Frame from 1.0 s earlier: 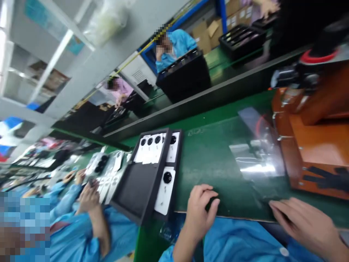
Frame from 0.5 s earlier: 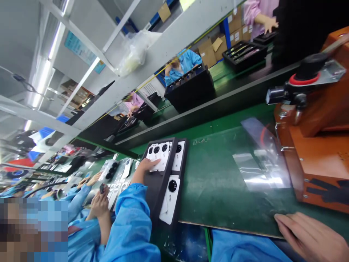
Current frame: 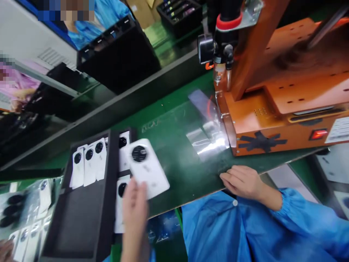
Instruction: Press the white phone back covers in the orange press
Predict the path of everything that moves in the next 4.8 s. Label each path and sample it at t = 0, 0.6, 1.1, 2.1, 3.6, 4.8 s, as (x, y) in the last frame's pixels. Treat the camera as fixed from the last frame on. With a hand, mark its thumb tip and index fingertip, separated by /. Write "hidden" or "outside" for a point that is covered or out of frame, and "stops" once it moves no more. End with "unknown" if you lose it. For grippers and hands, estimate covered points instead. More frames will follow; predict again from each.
white phone back cover: (147, 168) (176, 167) (175, 168) (175, 168) (186, 171) (188, 171)
clear plastic film strip: (201, 146) (201, 146) (201, 146) (194, 150) (191, 144) (191, 144)
left hand: (140, 182)/(138, 176) (199, 178)/(197, 170) (196, 182)/(194, 173) (206, 164)/(207, 162) (199, 190)/(190, 176) (199, 189)/(191, 177)
right hand: (222, 176)/(221, 177) (229, 178)/(228, 179) (232, 175)/(232, 178) (211, 169)/(208, 166) (178, 158)/(179, 161) (178, 157)/(180, 159)

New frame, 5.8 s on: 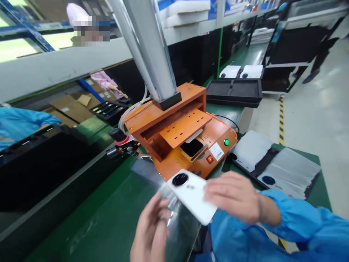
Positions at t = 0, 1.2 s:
white phone back cover: (193, 195) (191, 146)
white phone back cover: (192, 147) (216, 210)
left hand: (168, 199)/(165, 183) (203, 229)/(208, 235)
right hand: (217, 205)/(204, 199) (196, 143)/(191, 147)

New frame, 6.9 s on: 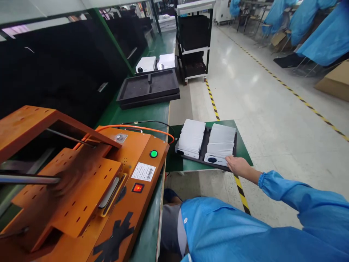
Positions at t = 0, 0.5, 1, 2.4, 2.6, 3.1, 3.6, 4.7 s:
white phone back cover: (218, 159) hidden hidden (175, 209) (175, 209) (175, 209) (175, 209) hidden

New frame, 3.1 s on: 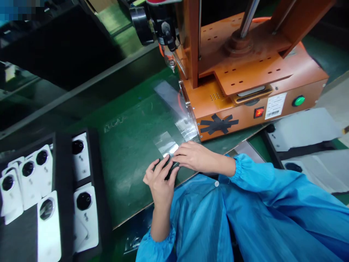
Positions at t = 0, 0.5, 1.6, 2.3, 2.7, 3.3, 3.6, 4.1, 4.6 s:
clear plastic film strip: (168, 148) (169, 147) (169, 140) (164, 146) (166, 147) (163, 143) (164, 144) (161, 145) (178, 143)
left hand: (176, 167)/(174, 161) (173, 170)/(173, 161) (166, 155)/(167, 149) (171, 154)/(169, 149) (167, 157)/(158, 147) (160, 149)/(157, 143) (158, 148)/(159, 148) (159, 149)/(159, 148) (177, 155)/(164, 136)
right hand: (177, 164)/(175, 161) (182, 168)/(180, 167) (178, 157)/(178, 155) (172, 152)/(167, 147) (173, 152)/(168, 148) (164, 141)/(161, 140) (159, 147)/(161, 148) (160, 149)/(162, 148) (183, 158)/(179, 158)

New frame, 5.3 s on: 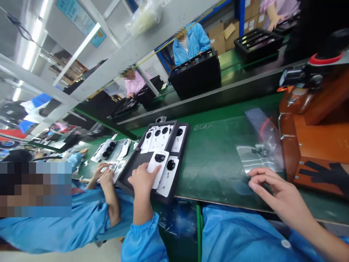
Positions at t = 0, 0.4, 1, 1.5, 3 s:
white phone back cover: (156, 169) (217, 179) (227, 185) stops
left hand: (157, 164)/(151, 166) (210, 174)/(207, 170) (229, 212)/(222, 188) (231, 210)/(223, 188) (231, 210)/(224, 187)
right hand: (251, 184)/(253, 186) (249, 166)/(250, 172) (236, 163)/(236, 166) (226, 164)/(225, 167) (225, 164)/(226, 168)

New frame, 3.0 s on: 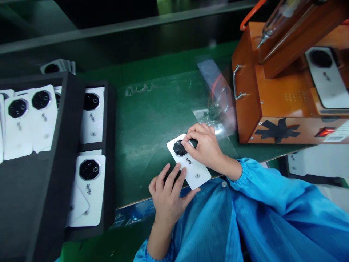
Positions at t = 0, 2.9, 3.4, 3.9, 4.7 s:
white phone back cover: (329, 77) (312, 98) (293, 139) (271, 184) (266, 166)
white phone back cover: (189, 162) outside (325, 95) (316, 96) (305, 99)
left hand: (196, 187)/(186, 169) (346, 70)/(312, 74) unknown
right hand: (184, 140)/(186, 144) outside outside/(333, 95) unknown

